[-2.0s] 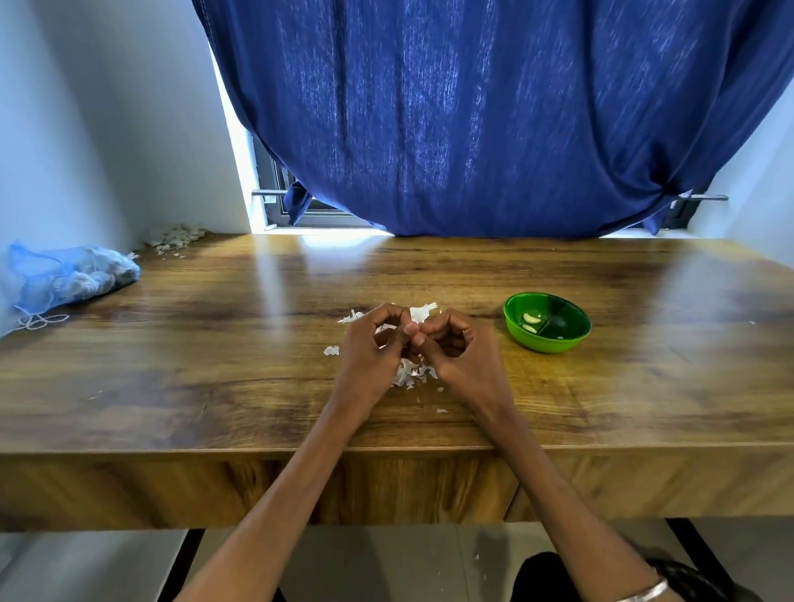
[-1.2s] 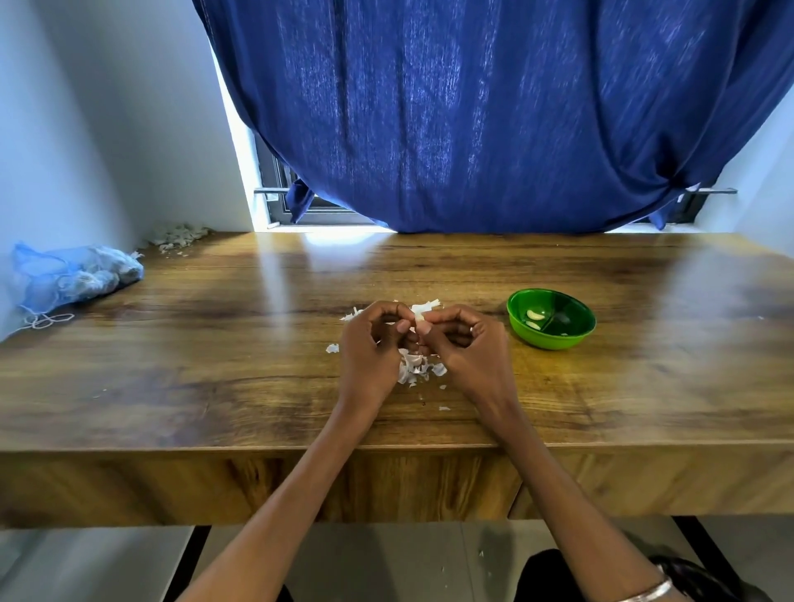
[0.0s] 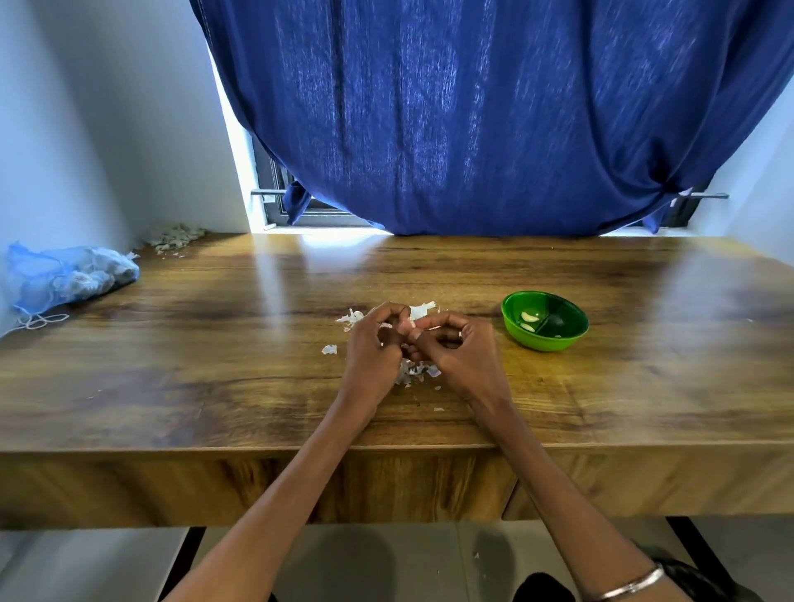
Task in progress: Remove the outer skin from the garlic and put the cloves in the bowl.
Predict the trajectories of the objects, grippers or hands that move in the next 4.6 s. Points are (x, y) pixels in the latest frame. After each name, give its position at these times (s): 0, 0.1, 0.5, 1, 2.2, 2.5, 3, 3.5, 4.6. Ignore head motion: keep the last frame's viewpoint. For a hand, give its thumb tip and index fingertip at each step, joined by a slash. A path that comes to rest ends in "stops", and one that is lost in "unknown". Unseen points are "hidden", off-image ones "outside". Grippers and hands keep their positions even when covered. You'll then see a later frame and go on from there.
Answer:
small garlic clove: (409, 325) (411, 325) (414, 322) (423, 321) (412, 322) (412, 323) (416, 322) (428, 315) (426, 320)
left hand: (399, 326)/(412, 326) (397, 326)/(412, 325) (391, 330)/(402, 324) (422, 319)/(422, 314) (392, 333)/(407, 327) (389, 333)/(406, 323) (403, 323)/(400, 312) (400, 319)/(409, 316) (421, 325)/(423, 316)
right hand: (408, 330)/(414, 326) (406, 331)/(413, 314) (418, 330)/(418, 318) (426, 324)/(426, 314) (416, 326)/(416, 314) (417, 327)/(416, 318) (416, 329)/(420, 324) (427, 323)/(428, 317) (427, 324)/(426, 312)

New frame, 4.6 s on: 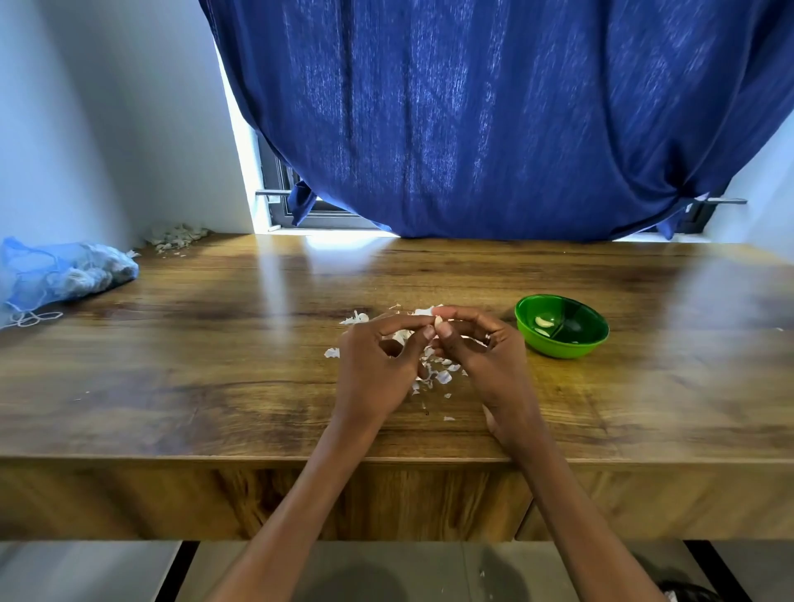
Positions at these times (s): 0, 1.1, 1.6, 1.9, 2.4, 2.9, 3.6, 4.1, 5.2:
small garlic clove: (437, 321) (424, 327) (423, 335) (421, 328) (428, 333) (423, 340) (427, 331) stops
left hand: (431, 327)/(434, 317) (425, 331)/(420, 323) (422, 338)/(423, 340) (420, 330)/(419, 330) (432, 336)/(430, 342) (424, 349)/(427, 362) (419, 335)/(429, 350) (424, 328)/(414, 321) (428, 325)/(422, 328)
right hand: (438, 327)/(436, 313) (421, 331)/(427, 323) (421, 342)/(423, 334) (421, 333)/(420, 320) (431, 332)/(429, 325) (429, 339)/(422, 341) (436, 333)/(430, 323) (434, 335)/(431, 322) (426, 339)/(427, 327)

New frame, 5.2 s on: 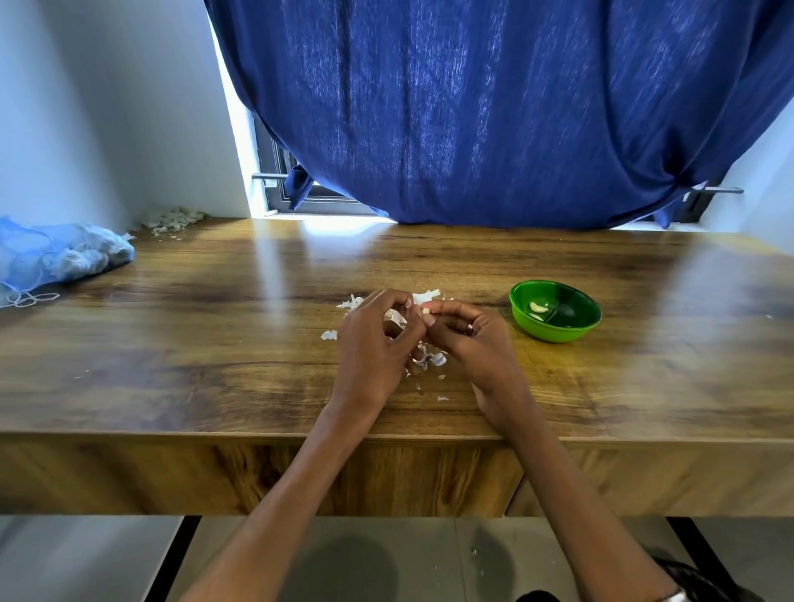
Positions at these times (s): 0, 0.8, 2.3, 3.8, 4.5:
small garlic clove: (424, 312) (428, 310) (418, 320) (431, 314) (531, 296)
left hand: (423, 308)/(417, 311) (409, 312)/(413, 296) (398, 320)/(414, 320) (402, 303)/(411, 306) (382, 329)/(399, 316)
right hand: (422, 322)/(422, 310) (431, 316)/(432, 306) (418, 326)/(415, 322) (434, 313)/(436, 308) (533, 290)/(532, 290)

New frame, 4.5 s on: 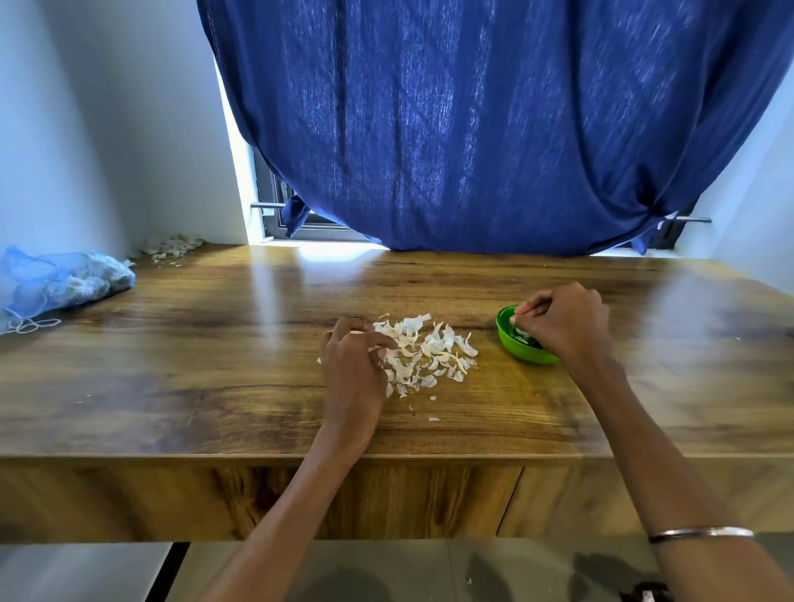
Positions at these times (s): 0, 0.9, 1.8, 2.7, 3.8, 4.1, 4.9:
small garlic clove: (515, 320) (538, 340) stops
pinkish garlic clove: hidden (403, 349) (415, 337) (406, 343) (414, 335) (409, 335) (421, 337)
left hand: (375, 352)/(391, 340) (361, 359)/(383, 333) (415, 335)/(412, 315) (404, 337)/(404, 330) (400, 331)/(414, 319) (405, 329)/(409, 324) (406, 334)/(404, 325)
right hand: (517, 315)/(516, 314) (399, 352)/(407, 348) (416, 337)/(418, 320) (406, 353)/(405, 340) (423, 343)/(413, 339) (418, 345)/(408, 338) (428, 338)/(422, 335)

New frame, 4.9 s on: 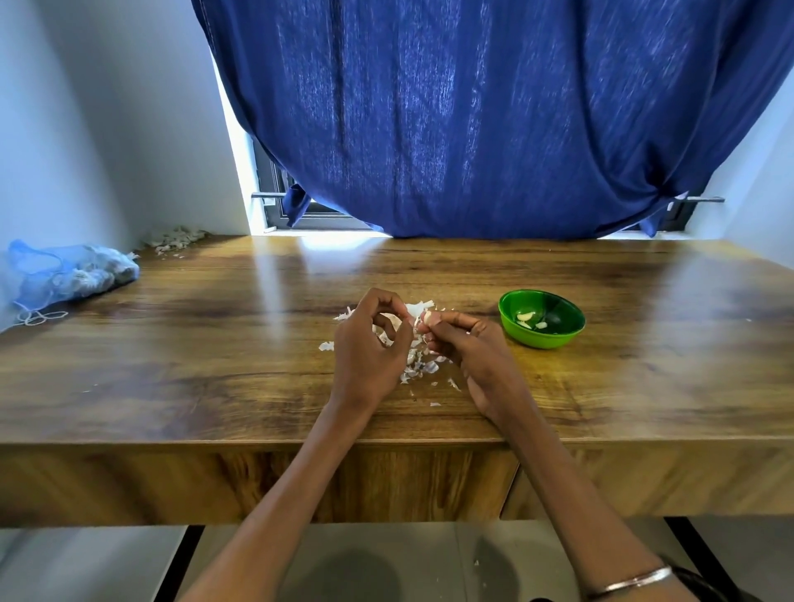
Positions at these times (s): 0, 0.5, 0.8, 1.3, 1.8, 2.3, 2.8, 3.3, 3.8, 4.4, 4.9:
left hand: (407, 320)/(404, 311) (415, 325)/(413, 315) (403, 330)/(406, 317) (394, 328)/(407, 311) (417, 323)/(417, 314) (422, 321)/(421, 317) (414, 325)/(411, 328) (408, 328)/(412, 323) (416, 320)/(413, 328) (408, 323)/(408, 330) (402, 331)/(414, 325)
right hand: (429, 324)/(423, 321) (421, 331)/(416, 325) (417, 333)/(410, 332) (426, 329)/(422, 319) (424, 332)/(419, 326) (423, 331)/(425, 323) (419, 333)/(417, 327) (417, 332)/(415, 315) (422, 328)/(417, 326) (419, 332)/(412, 331) (418, 334)/(417, 335)

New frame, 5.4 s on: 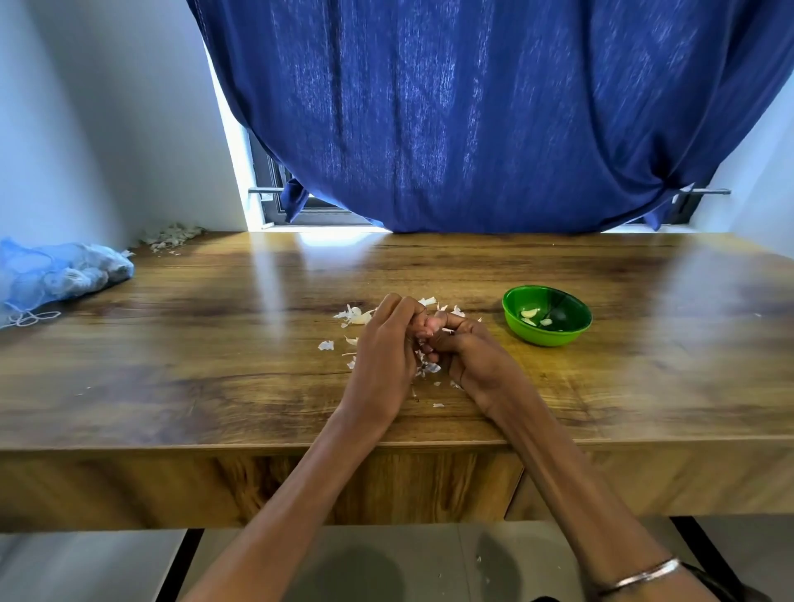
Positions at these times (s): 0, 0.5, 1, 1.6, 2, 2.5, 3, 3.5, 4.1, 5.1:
pinkish garlic clove: (419, 330) (432, 323) (437, 320) (425, 324) (425, 324) (423, 319) (425, 326) (424, 334) (422, 331) (415, 324)
left hand: (403, 328)/(425, 323) (410, 324)/(430, 319) (413, 322)/(423, 314) (391, 337)/(418, 314) (397, 333)/(422, 313) (413, 318)/(415, 308) (428, 326)/(405, 310) (430, 339)/(402, 321) (429, 336)/(401, 319) (411, 322)/(397, 315)
right hand: (418, 340)/(424, 333) (426, 330)/(433, 323) (431, 323)/(434, 321) (424, 329)/(422, 328) (428, 325)/(428, 327) (422, 331)/(418, 322) (420, 332)/(424, 323) (424, 341)/(419, 337) (425, 343)/(418, 337) (418, 332)/(418, 324)

